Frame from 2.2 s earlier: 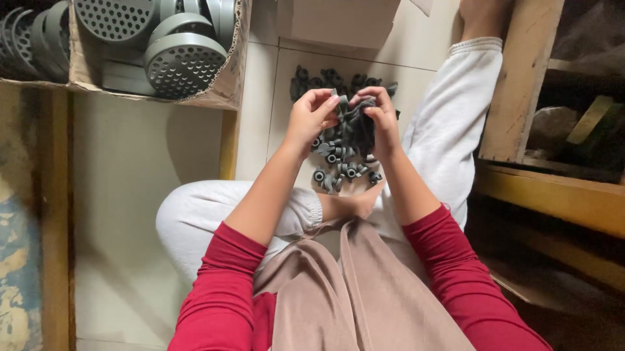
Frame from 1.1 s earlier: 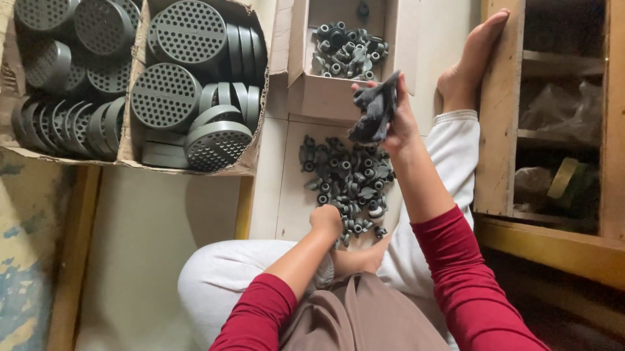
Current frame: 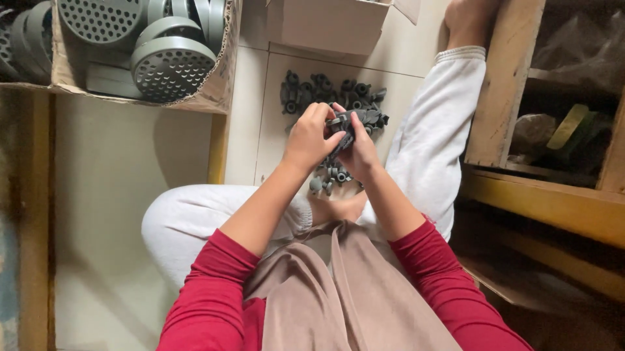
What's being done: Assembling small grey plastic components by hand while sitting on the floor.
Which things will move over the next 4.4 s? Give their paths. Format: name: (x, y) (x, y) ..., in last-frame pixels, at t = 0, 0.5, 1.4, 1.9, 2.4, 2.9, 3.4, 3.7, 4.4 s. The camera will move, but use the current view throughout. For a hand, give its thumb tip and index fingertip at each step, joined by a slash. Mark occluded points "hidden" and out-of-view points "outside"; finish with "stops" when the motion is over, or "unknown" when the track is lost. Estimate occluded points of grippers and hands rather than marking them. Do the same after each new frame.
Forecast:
dark grey cloth: (343, 135) (356, 132) (353, 118) (355, 118) (358, 119) (361, 117) (370, 112) (360, 117) (365, 122)
small grey plastic fitting: (335, 122) (346, 132) (344, 120) (343, 120) (353, 119) (341, 124) (342, 116) (347, 117) (350, 123)
left hand: (342, 136)/(331, 120) (345, 149)/(346, 127) (347, 127)/(340, 126) (342, 120)/(343, 124) (350, 132)/(354, 113) (348, 133)/(346, 110) (348, 126)/(334, 94) (351, 133)/(347, 111) (350, 125)/(352, 110)
right hand: (353, 114)/(335, 105) (366, 108)/(344, 101) (353, 111)/(348, 116) (353, 115)/(352, 112) (363, 102)/(356, 108) (352, 115)/(355, 105) (384, 106)/(377, 86) (354, 114)/(349, 99) (368, 107)/(363, 100)

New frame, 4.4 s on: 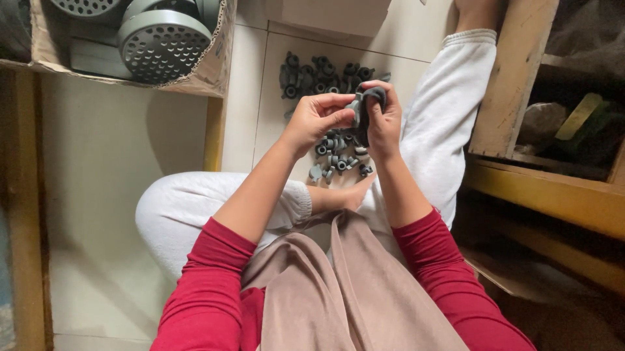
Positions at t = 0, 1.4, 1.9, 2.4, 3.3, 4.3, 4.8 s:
dark grey cloth: (369, 109) (355, 125) (357, 117) (363, 106) (355, 141) (371, 17) (360, 117)
small grey plastic fitting: (353, 110) (349, 103) (349, 96) (348, 102) (350, 114) hidden hidden
left hand: (354, 112)/(356, 96) (339, 108)/(350, 91) (348, 104)/(345, 80) (344, 109)/(345, 87) (348, 120)/(354, 101) (329, 165)/(326, 152) (345, 115)/(342, 93)
right hand: (373, 94)/(368, 85) (363, 95)/(348, 85) (366, 97)/(355, 76) (367, 95)/(370, 83) (361, 97)/(343, 104) outside (370, 104)/(360, 96)

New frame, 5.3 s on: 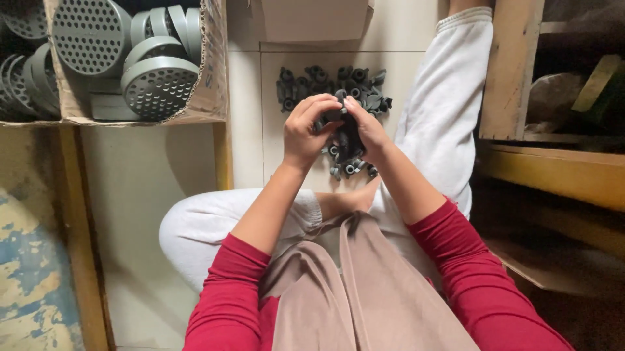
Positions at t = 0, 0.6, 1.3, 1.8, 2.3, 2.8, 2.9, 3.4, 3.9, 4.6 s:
dark grey cloth: (348, 129) (342, 113) (353, 125) (348, 107) (355, 109) (344, 108) (350, 107) (345, 114) (353, 110) (349, 118)
left hand: (345, 118)/(341, 107) (336, 115)/(329, 110) (343, 121)/(339, 99) (343, 122)/(332, 98) (341, 112)/(326, 92) (337, 126)/(332, 104) (341, 123)/(335, 105) (334, 114)/(330, 99) (329, 107)/(333, 93) (330, 109)/(332, 98)
right hand: (342, 102)/(339, 95) (342, 106)/(338, 111) (348, 103)/(345, 105) (342, 105)/(334, 95) (355, 89)/(349, 90) (338, 106)/(332, 92) (347, 96)/(346, 88) (343, 100)/(336, 86) (346, 94)/(344, 89) (347, 98)/(341, 91)

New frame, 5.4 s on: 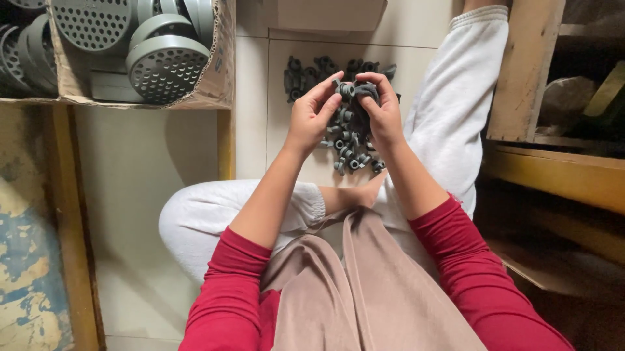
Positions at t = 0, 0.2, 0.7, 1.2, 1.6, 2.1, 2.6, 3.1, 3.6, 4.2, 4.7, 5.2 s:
dark grey cloth: (365, 103) (362, 105) (355, 121) (366, 90) outside (370, 102) (351, 110) (349, 105) (354, 99) (361, 95) (353, 107) (357, 116)
small grey plastic fitting: (346, 91) (349, 96) (342, 98) (361, 50) hidden hidden hidden hidden hidden hidden hidden hidden
small grey plastic fitting: hidden hidden hidden hidden (301, 120) (316, 111) (336, 100) (340, 97) (345, 97) (351, 102) (338, 105) (333, 116)
left hand: (339, 95)/(342, 72) (343, 100)/(347, 80) (348, 107)/(340, 87) (326, 99)/(325, 96) (321, 137)/(319, 112) (316, 119)/(316, 103) (335, 111)/(331, 92) (346, 107)/(341, 85) (352, 106)/(342, 83) (355, 123)/(348, 82) (337, 99)/(336, 96) (333, 102)/(336, 115)
right hand: (357, 93)/(358, 76) (360, 93)/(358, 78) (354, 98)/(338, 83) (376, 41)/(354, 52) outside (396, 56)/(352, 76) (345, 105)/(339, 89) (356, 88)/(349, 91) (355, 91)/(349, 94) (363, 91)/(356, 91) (343, 107)/(345, 98) (347, 118)/(341, 105)

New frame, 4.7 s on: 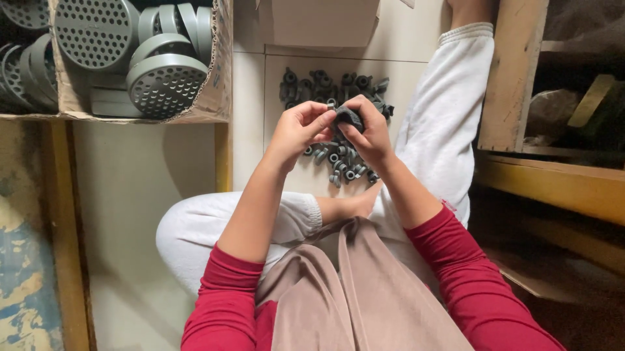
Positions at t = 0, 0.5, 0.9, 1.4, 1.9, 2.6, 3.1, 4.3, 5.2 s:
dark grey cloth: (350, 120) (353, 129) (360, 121) (351, 130) (355, 113) (345, 113) (358, 107) (361, 118) (365, 113)
small grey plastic fitting: (335, 118) (330, 129) (339, 123) (326, 101) (336, 117) (336, 108) (340, 112) (347, 114) (355, 121)
left hand: (333, 113)/(333, 110) (330, 116)/(333, 127) (332, 116)/(337, 125) (324, 103)/(321, 94) (348, 127)/(346, 117) (333, 125)/(340, 102) (351, 123)/(331, 106) (344, 121)/(345, 107) (348, 128)/(350, 112)
right hand: (339, 121)/(341, 111) (344, 131)/(338, 118) (350, 124)/(349, 114) (341, 138)/(340, 130) (344, 112)/(339, 106) (349, 110)/(334, 89) (358, 99)/(360, 72) (355, 113)/(357, 85) (370, 95)/(358, 87)

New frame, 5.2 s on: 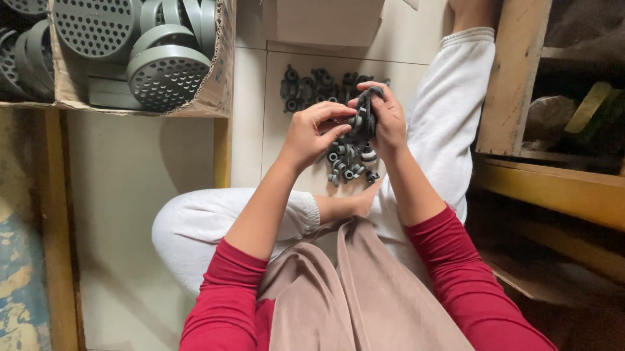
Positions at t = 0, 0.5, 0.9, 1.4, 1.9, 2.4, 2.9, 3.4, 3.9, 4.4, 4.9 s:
dark grey cloth: (367, 112) (356, 135) (358, 125) (356, 116) (349, 127) (365, 112) (356, 7) (365, 99) (350, 123) (345, 110) (356, 112)
small grey plastic fitting: (357, 120) (348, 115) (346, 106) (347, 113) (340, 105) (361, 77) hidden hidden hidden hidden hidden
small grey plastic fitting: hidden hidden hidden hidden hidden hidden (302, 132) (300, 130) (322, 126) (332, 107) (341, 110)
left hand: (351, 126)/(354, 110) (344, 118)/(346, 101) (341, 109)/(344, 96) (343, 113)/(345, 102) (340, 112)/(334, 97) (333, 133)/(323, 133) (317, 151)/(311, 127) (311, 144)/(307, 131) (325, 131)/(324, 120) (335, 114)/(336, 97) (347, 117)/(343, 101)
right hand: (373, 95)/(362, 86) (360, 116)/(346, 96) (361, 107)/(352, 85) (353, 104)/(348, 75) (340, 112)/(338, 81) (369, 72)/(352, 67) outside (363, 90)/(354, 72) (352, 112)/(348, 97) (355, 106)/(346, 83) (368, 105)/(358, 87)

